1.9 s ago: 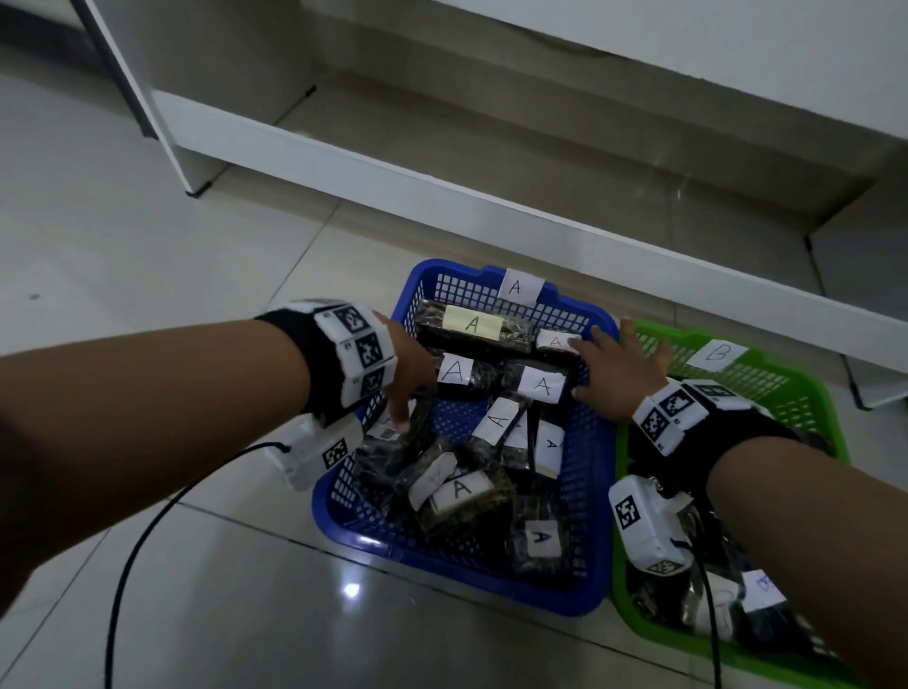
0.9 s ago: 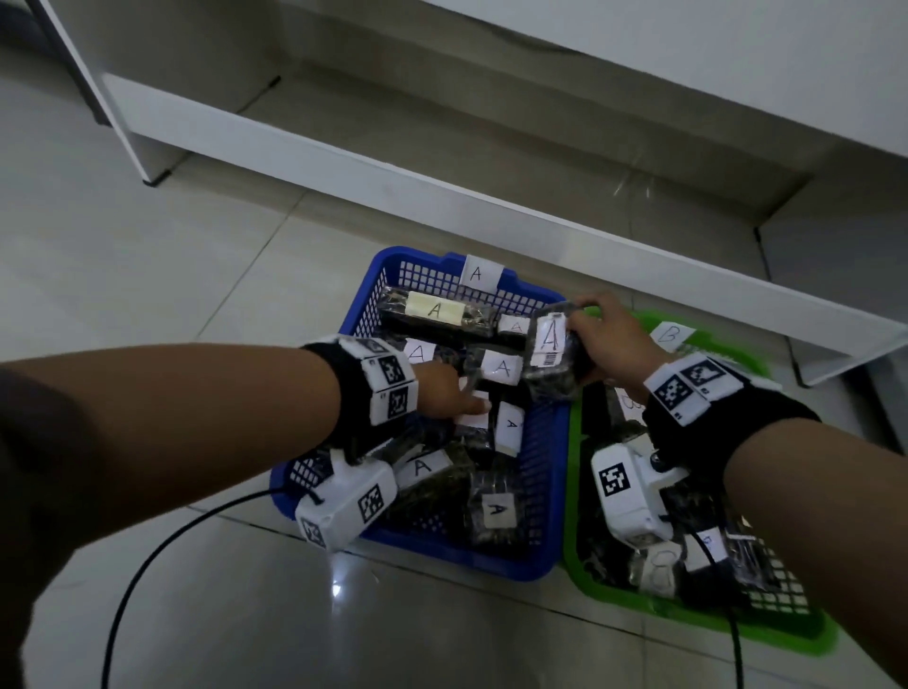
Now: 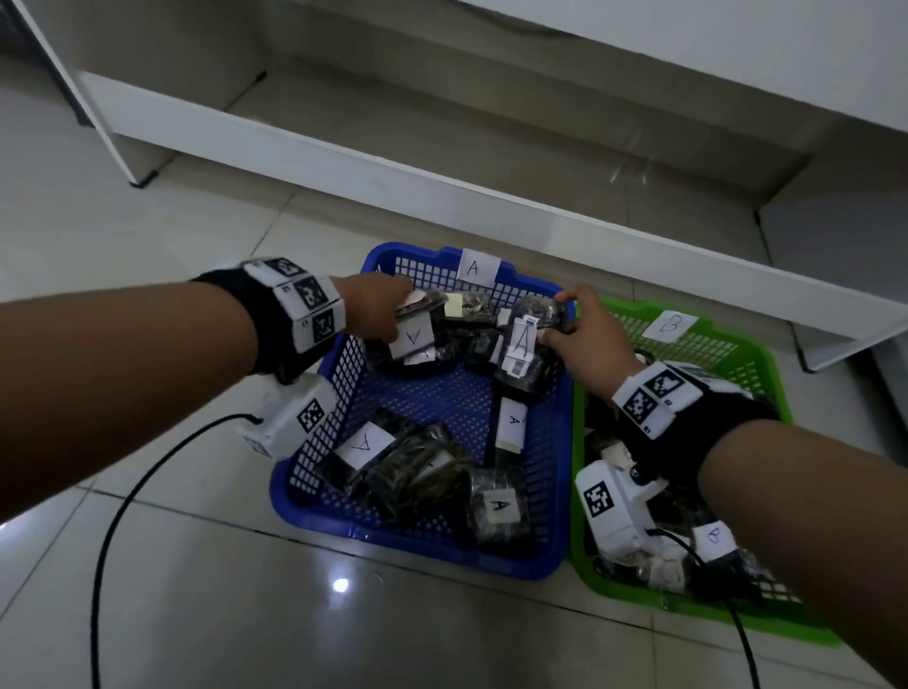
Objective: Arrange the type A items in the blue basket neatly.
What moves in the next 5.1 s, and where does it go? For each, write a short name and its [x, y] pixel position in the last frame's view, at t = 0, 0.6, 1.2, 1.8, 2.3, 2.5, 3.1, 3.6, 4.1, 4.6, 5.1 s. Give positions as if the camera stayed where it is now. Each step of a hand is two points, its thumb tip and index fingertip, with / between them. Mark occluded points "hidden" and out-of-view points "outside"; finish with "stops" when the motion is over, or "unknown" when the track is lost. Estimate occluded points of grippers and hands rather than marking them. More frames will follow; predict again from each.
dark packet with barcode A label: [522, 345] [500, 351] [480, 399] [477, 399] [479, 400] [480, 403] [481, 405] [517, 417] stops
dark packet with wide white A label: [413, 334] [423, 311] [420, 320] [409, 319] stops
long dark packet with small A on its label: [511, 425] [511, 425] [511, 425] [511, 425] [513, 429] [514, 430] [516, 435] [555, 322] [550, 321] [576, 307] [573, 308]
left hand: [398, 337]/[404, 306] [388, 320]/[421, 289] [402, 346]/[417, 296] [400, 408]/[437, 363] [434, 397]/[459, 368] [465, 439]/[494, 383] [463, 432]/[498, 365] [503, 446]/[515, 405] [485, 363]/[507, 341] [492, 347]/[508, 335] [502, 354]/[496, 351]
right hand: [539, 330]/[553, 304] [518, 332]/[526, 311] [492, 391]/[504, 365] [498, 387]/[508, 370] [497, 437]/[516, 368] [493, 453]/[513, 370] [503, 428]/[529, 374] [553, 311]/[586, 278] [551, 319]/[577, 288] [579, 299]/[618, 274] [577, 298]/[602, 263]

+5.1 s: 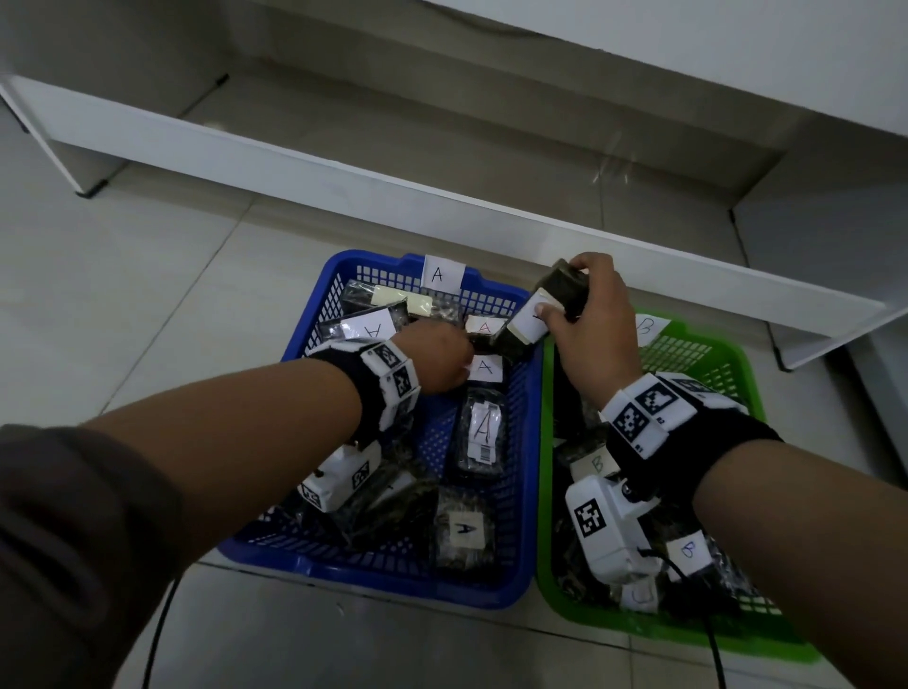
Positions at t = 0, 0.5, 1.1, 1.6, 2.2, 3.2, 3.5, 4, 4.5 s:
dark packet with wide white A label: [367, 330] [370, 331] [398, 351] [393, 317] [396, 326] [390, 339] stops
long dark packet with small A on its label: [536, 315] [492, 301] [493, 306] [510, 314] [497, 318] [487, 322] [473, 349] [471, 400] [451, 401]
left hand: [470, 364]/[465, 360] [354, 352]/[365, 296] [376, 371]/[407, 317] [391, 312]/[373, 302] [392, 315]/[364, 294] [371, 419]/[405, 395] [370, 414]/[402, 388] [360, 414]/[381, 406] [378, 419]/[387, 401]
right hand: [542, 304]/[567, 267] [508, 274]/[537, 237] [499, 299]/[530, 242] [515, 306]/[543, 252] [500, 312]/[519, 253] [500, 316]/[497, 290] [490, 331]/[473, 313] [487, 390]/[475, 382] [475, 392]/[474, 381]

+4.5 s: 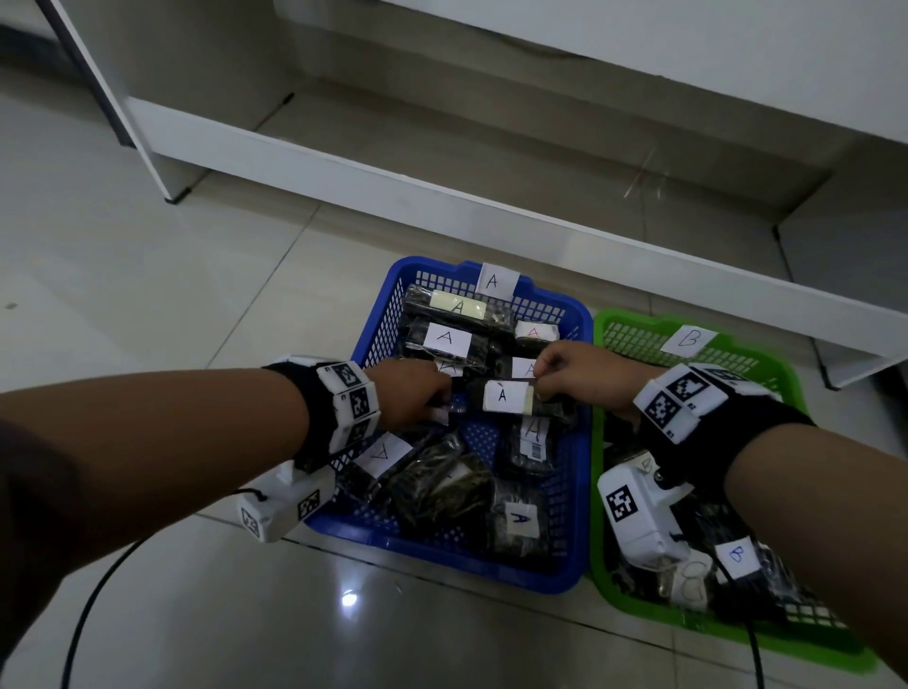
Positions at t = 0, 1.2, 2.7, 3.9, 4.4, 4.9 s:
slim packet with white A label: [436, 413] [393, 354] [418, 383] stops
long dark packet with small A on its label: [509, 398] [422, 399] [431, 410] [508, 397] [504, 381] [491, 388]
flat black packet with A label: [383, 455] [383, 455] [383, 455] [391, 444] [408, 447] [409, 446]
left hand: [436, 413]/[442, 398] [405, 339]/[415, 333] [412, 458]/[392, 433] [428, 422]/[416, 399] [425, 435]/[418, 425] [425, 434]/[414, 428]
right hand: [530, 391]/[528, 381] [473, 406]/[465, 406] [444, 459]/[437, 445] [509, 406]/[503, 374] [512, 374]/[512, 378] [497, 383]/[499, 374]

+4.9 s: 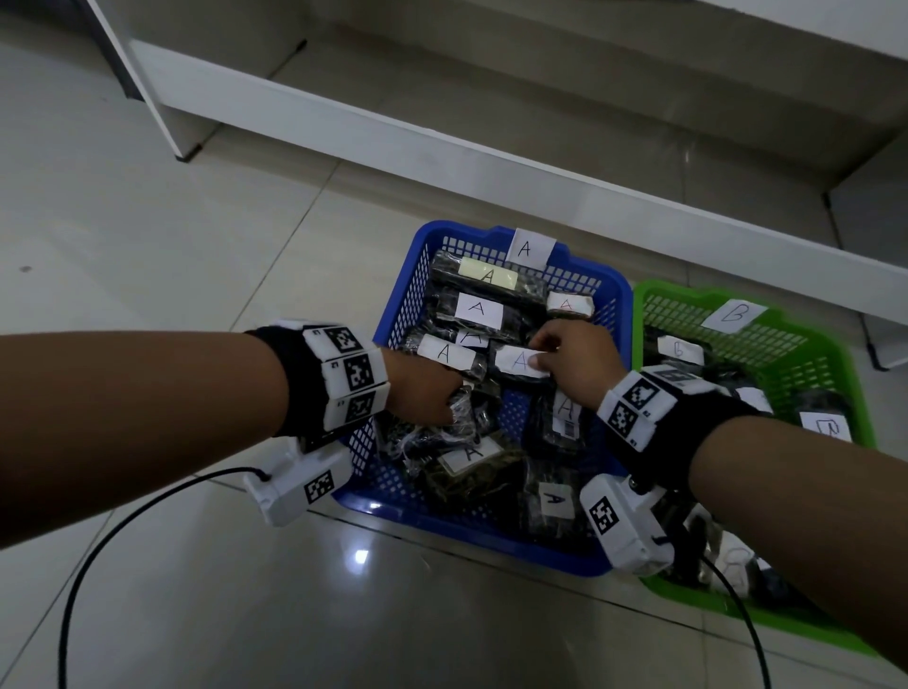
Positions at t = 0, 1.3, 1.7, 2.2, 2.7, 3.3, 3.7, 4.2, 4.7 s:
flat black packet with A label: [437, 422] [435, 415] [429, 363] [425, 365] [440, 408] [428, 442] [432, 431] [451, 397] [438, 409]
slim dark packet with blue A label: [451, 437] [451, 437] [451, 437] [420, 441] [504, 416] [537, 426] stops
left hand: [454, 410]/[441, 403] [450, 409]/[460, 381] [451, 345]/[450, 319] [443, 352]/[459, 309] [434, 438]/[451, 399] [436, 464]/[450, 406] [458, 415]/[474, 395] [456, 363]/[459, 354] [425, 391]/[430, 371]
right hand: [528, 358]/[530, 349] [521, 381]/[532, 350] [474, 427]/[491, 415] [448, 426]/[470, 418] [559, 432]/[540, 395] [570, 416]/[569, 406] [575, 421]/[572, 402] [574, 424]/[571, 407] [567, 422]/[565, 408]

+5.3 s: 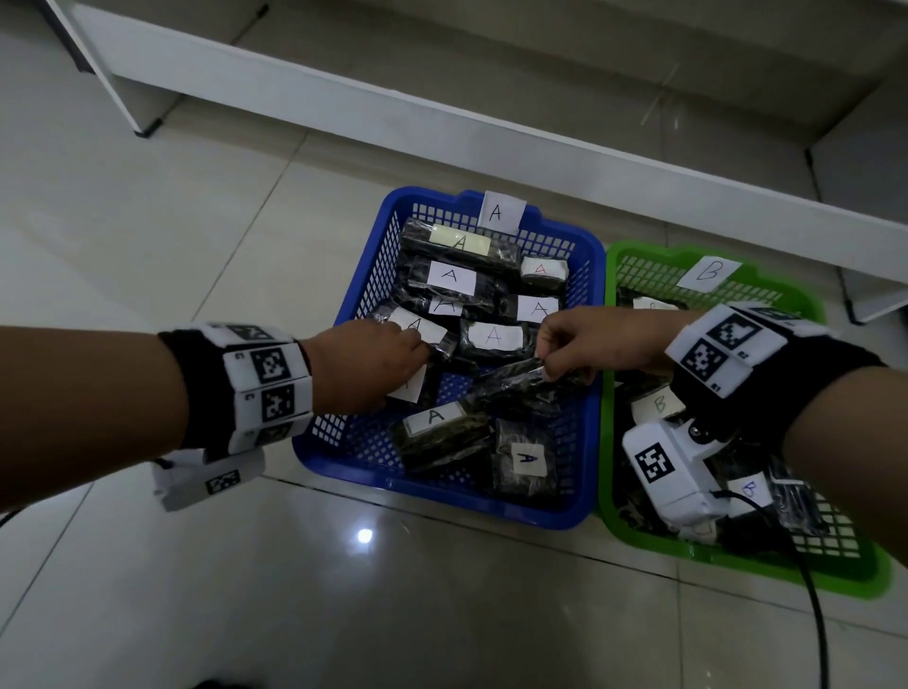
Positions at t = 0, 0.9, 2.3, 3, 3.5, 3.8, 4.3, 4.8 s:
flat black packet with A label: [409, 384] [407, 371] [453, 431] [427, 408] [401, 404] [421, 421] [410, 436] [415, 438]
slim dark packet with blue A label: [511, 381] [529, 360] [534, 365] [512, 357] [505, 369] [525, 349] [455, 423] [469, 420]
olive-green packet with A label: [438, 428] [454, 427] [408, 361] stops
left hand: [387, 403]/[420, 356] [446, 467]/[436, 407] [434, 441]/[439, 420] [401, 395]/[404, 383] [371, 410]/[389, 391] [369, 431]/[389, 415] [390, 447]/[414, 423] [405, 438]/[432, 401]
right hand: [540, 372]/[537, 365] [552, 350]/[552, 343] [562, 378]/[541, 353] [538, 333]/[532, 367] [537, 383]/[516, 370] [544, 366]/[524, 341] [450, 448]/[454, 428] [472, 428]/[477, 417]

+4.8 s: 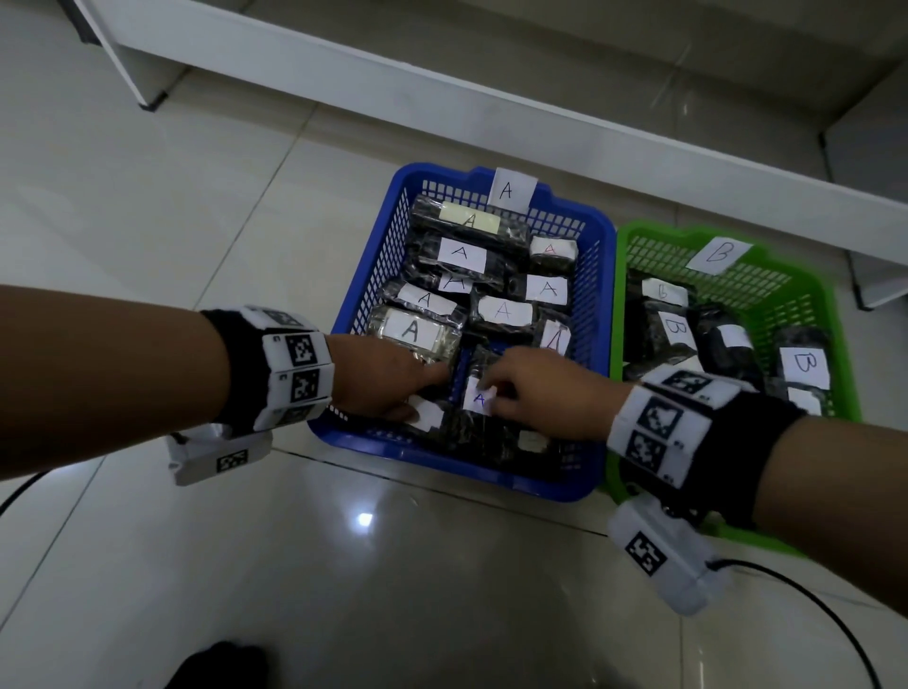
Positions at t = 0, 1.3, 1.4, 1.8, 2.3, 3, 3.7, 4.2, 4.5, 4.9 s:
small square packet with bold A label: hidden [583, 335] [585, 336] [588, 337] [588, 335] [571, 324] [537, 355] stops
small dark packet with yellowish label: [531, 442] [533, 440] [534, 424] [547, 421] [539, 433] [532, 430] stops
left hand: [414, 413]/[441, 378] [536, 443]/[579, 414] [535, 424]/[565, 395] [532, 425]/[505, 431] [528, 429]/[483, 443] [473, 423]/[449, 407] [385, 392]/[407, 378] [430, 362]/[427, 356] [449, 273]/[452, 231] [451, 291]/[448, 245]
right hand: [481, 403]/[485, 394] [591, 317]/[583, 308] [594, 312]/[588, 300] [594, 310]/[590, 299] [587, 311]/[587, 299] [584, 314]/[587, 298] [526, 362]/[510, 325] [517, 371]/[506, 332] [518, 373]/[510, 333] [522, 382]/[514, 339]

